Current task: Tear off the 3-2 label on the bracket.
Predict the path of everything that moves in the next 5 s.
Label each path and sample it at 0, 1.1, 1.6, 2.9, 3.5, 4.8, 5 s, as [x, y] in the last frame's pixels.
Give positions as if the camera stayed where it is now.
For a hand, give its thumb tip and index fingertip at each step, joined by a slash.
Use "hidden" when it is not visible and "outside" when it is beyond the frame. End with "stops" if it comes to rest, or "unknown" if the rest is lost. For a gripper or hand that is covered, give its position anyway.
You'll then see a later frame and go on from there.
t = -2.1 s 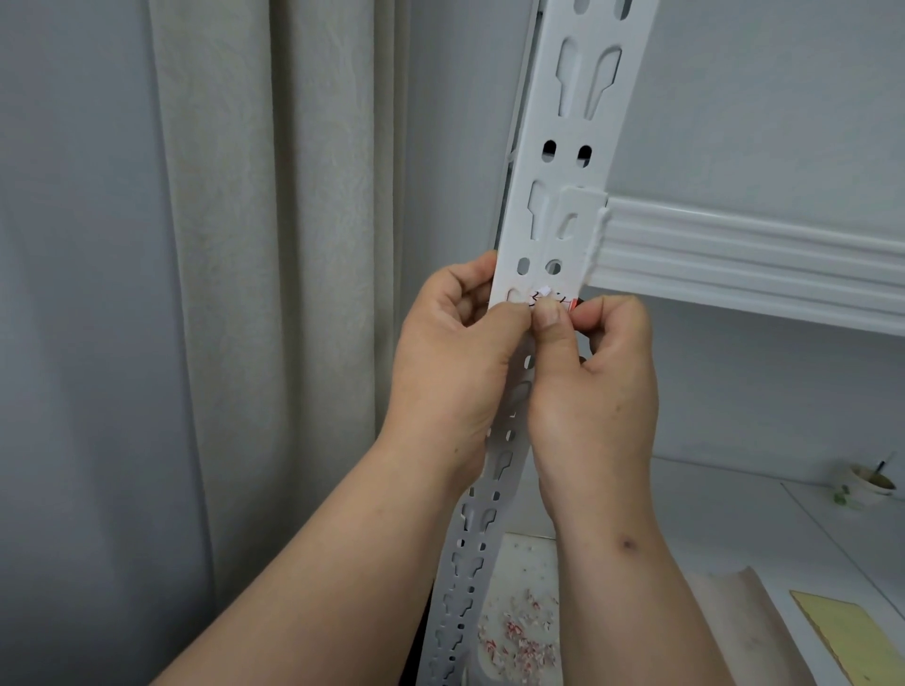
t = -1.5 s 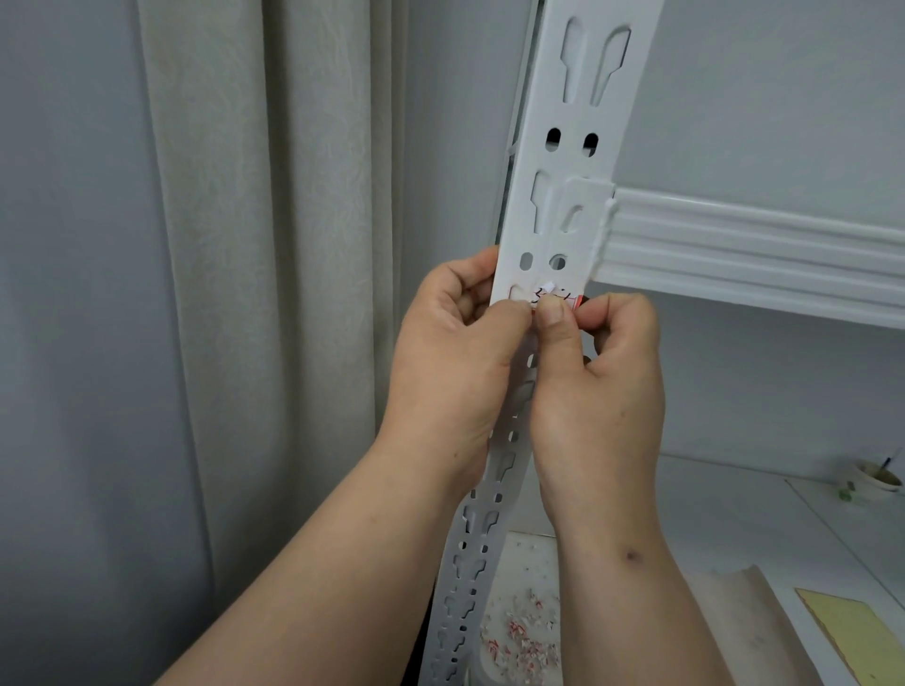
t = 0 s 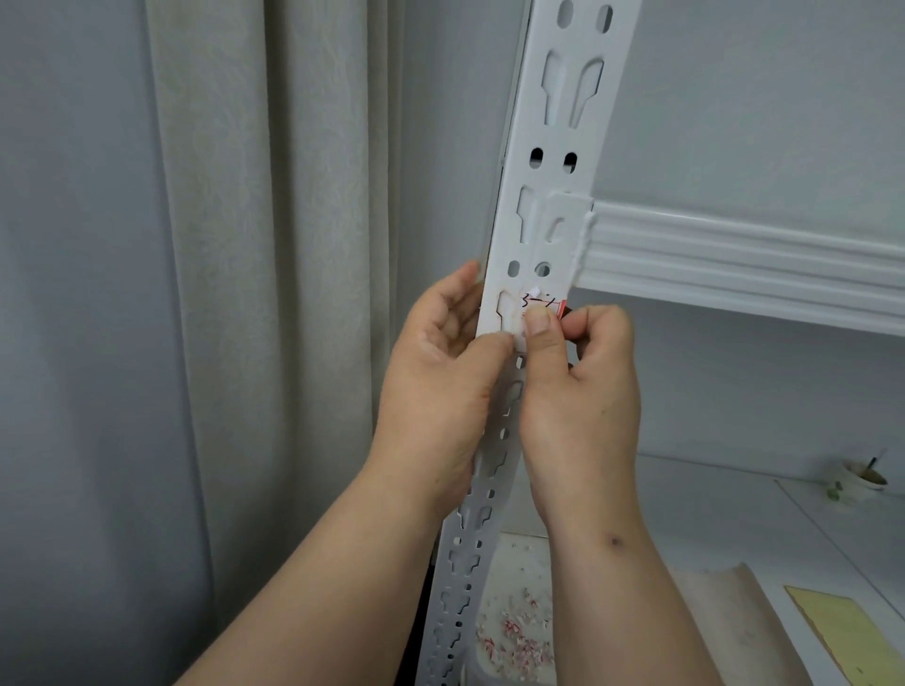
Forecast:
left hand: [509, 336]/[483, 260] [574, 422]/[596, 390] [519, 383]/[526, 373] [541, 298]/[517, 242] [536, 304]/[516, 243] [531, 297]/[513, 243] [533, 294]/[514, 240]
right hand: [543, 300]/[555, 328] [575, 414]/[557, 421] [587, 487]/[579, 471] [565, 288]/[545, 295] [551, 302]/[509, 310] [545, 319]/[507, 300] [544, 314]/[507, 303]

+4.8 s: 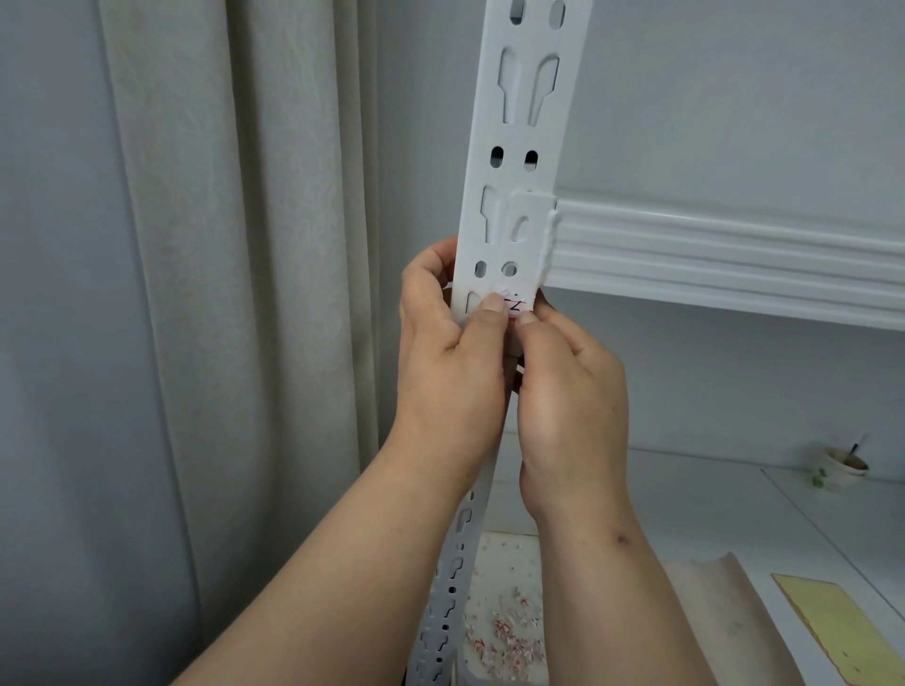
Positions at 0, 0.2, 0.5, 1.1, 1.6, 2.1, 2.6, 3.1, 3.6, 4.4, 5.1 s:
left hand: [499, 297]/[480, 243] [501, 294]/[480, 240] [499, 295]/[480, 240] [499, 298]/[482, 243] [498, 299]/[477, 240] [495, 298]/[473, 241] [494, 301]/[469, 243] [491, 387]/[447, 313] [485, 390]/[448, 317] [502, 293]/[472, 259] [508, 297]/[474, 257]
right hand: [515, 318]/[476, 301] [514, 314]/[476, 303] [519, 319]/[481, 298] [518, 321]/[474, 298] [516, 325]/[482, 287] [563, 350]/[544, 336] [570, 420]/[538, 422] [525, 514]/[523, 518] [544, 495]/[538, 501] [518, 298]/[481, 304] [523, 306]/[475, 302]

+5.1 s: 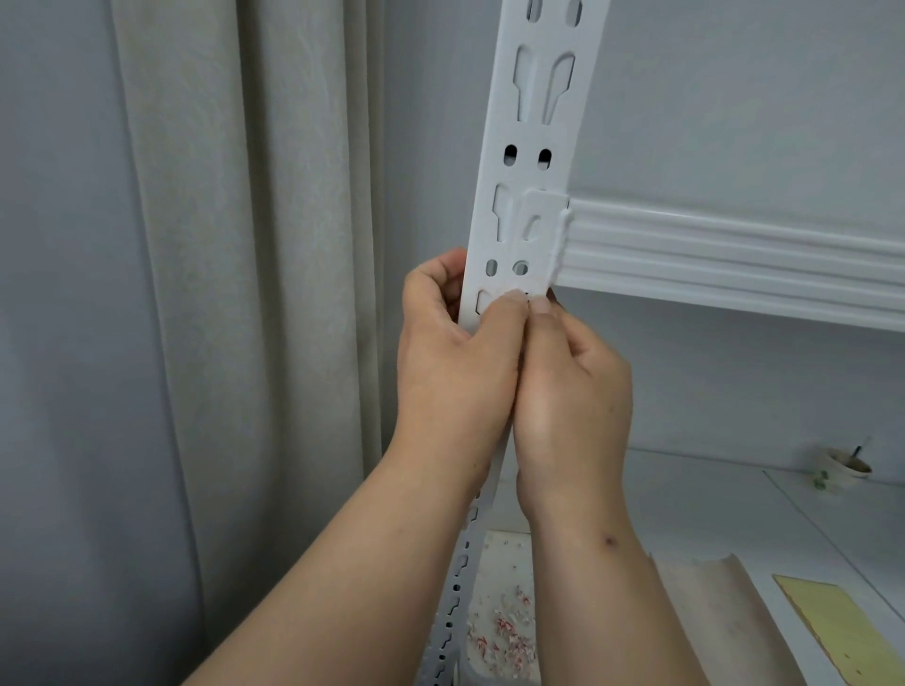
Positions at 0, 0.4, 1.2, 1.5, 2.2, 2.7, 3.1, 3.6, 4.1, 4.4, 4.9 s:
left hand: [519, 296]/[485, 256] [512, 302]/[482, 257] [512, 299]/[485, 257] [512, 306]/[486, 258] [525, 309]/[486, 259] [513, 327]/[494, 266] [504, 314]/[510, 294] [501, 310]/[509, 300] [502, 308]/[502, 286] [497, 295]/[501, 297] [494, 296]/[492, 308]
right hand: [533, 305]/[485, 301] [536, 304]/[490, 304] [537, 303]/[499, 288] [535, 304]/[499, 287] [535, 305]/[505, 284] [535, 305]/[506, 274] [540, 329]/[533, 312] [545, 312]/[534, 303] [539, 315]/[537, 317] stops

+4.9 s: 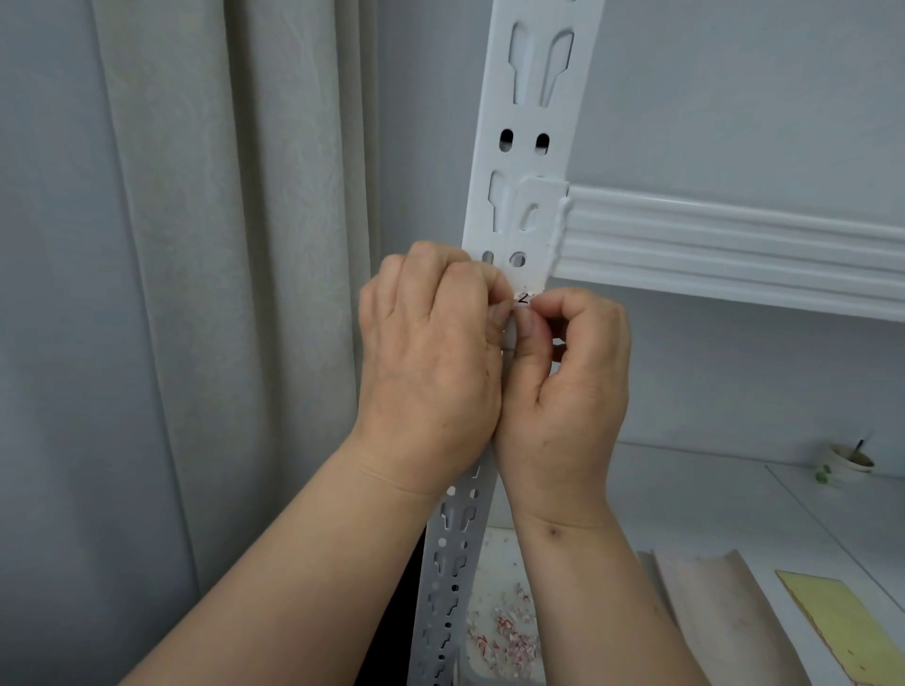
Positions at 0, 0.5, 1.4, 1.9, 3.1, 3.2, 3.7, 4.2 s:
left hand: [491, 290]/[489, 301] [503, 300]/[499, 281] [487, 302]/[501, 305] [499, 309]/[499, 306] [500, 309]/[503, 312] [500, 305]/[501, 306] [491, 302]/[497, 308] [494, 304]/[495, 315]

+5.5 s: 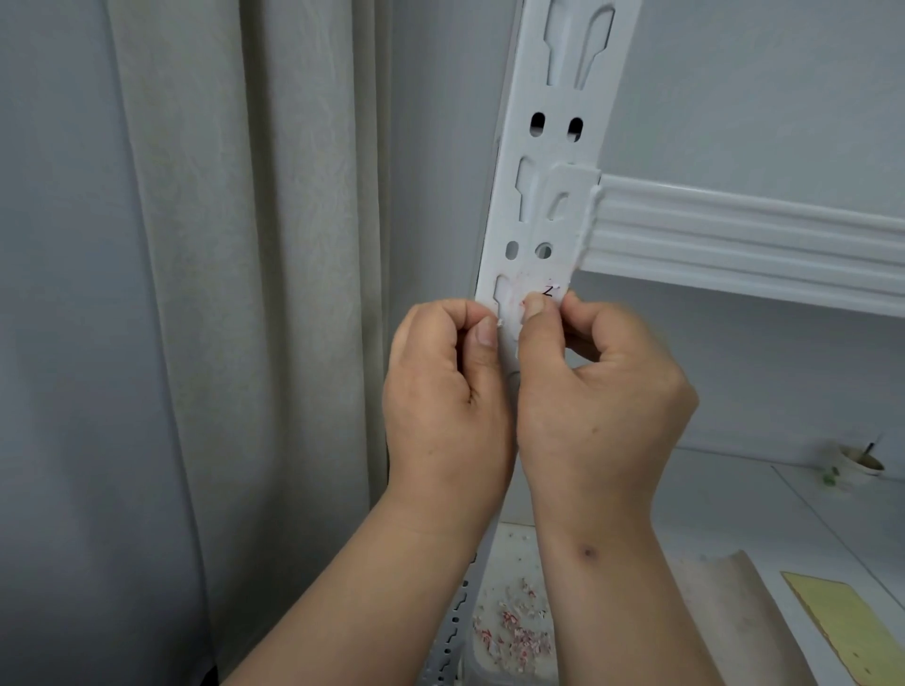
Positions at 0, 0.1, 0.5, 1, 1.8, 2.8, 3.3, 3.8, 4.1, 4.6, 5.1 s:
red-bordered 3-2 paper label: [498, 321] [498, 320] [504, 300] [505, 302] [503, 302] [504, 305] [498, 316] [550, 395] [558, 409] [565, 430] hidden
left hand: [485, 316]/[505, 332] [486, 318]/[506, 334] [484, 294]/[512, 314] [487, 299]/[513, 318] [486, 299]/[510, 318] [483, 301]/[506, 319] [478, 310]/[500, 325] [533, 390]/[564, 402] [543, 405]/[576, 421] [549, 423]/[588, 431] [561, 428]/[593, 435]
right hand: [548, 293]/[546, 299] [551, 296]/[543, 304] [541, 294]/[539, 303] [549, 302]/[545, 309] [562, 315]/[548, 314] [574, 313]/[553, 330] [593, 339]/[565, 352] [583, 384]/[558, 407] [571, 403]/[548, 420] [574, 422]/[551, 434] [589, 425]/[583, 457]

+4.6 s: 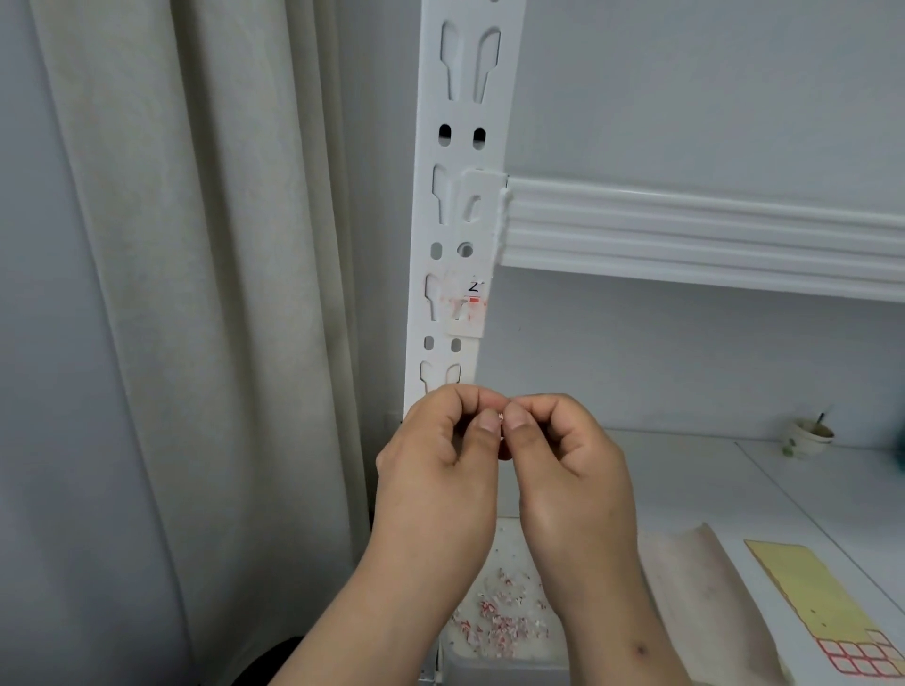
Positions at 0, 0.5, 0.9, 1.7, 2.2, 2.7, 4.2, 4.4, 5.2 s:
red-bordered 3-2 paper label: [502, 416] hidden hidden [543, 440] hidden hidden hidden hidden hidden
left hand: [488, 411]/[520, 415] [499, 414]/[525, 418] [533, 433]/[536, 440] [540, 461]/[541, 452] [535, 476]/[544, 494] [527, 478]/[538, 488] [457, 299]/[419, 218] [457, 287]/[421, 218] [456, 289]/[456, 227]
right hand: [511, 408]/[489, 421] [525, 409]/[518, 439] [542, 426]/[532, 458] [545, 443]/[522, 459] [544, 503]/[530, 503] [547, 489]/[546, 512] [473, 300]/[435, 295] [477, 273]/[450, 331] [480, 277]/[449, 340]

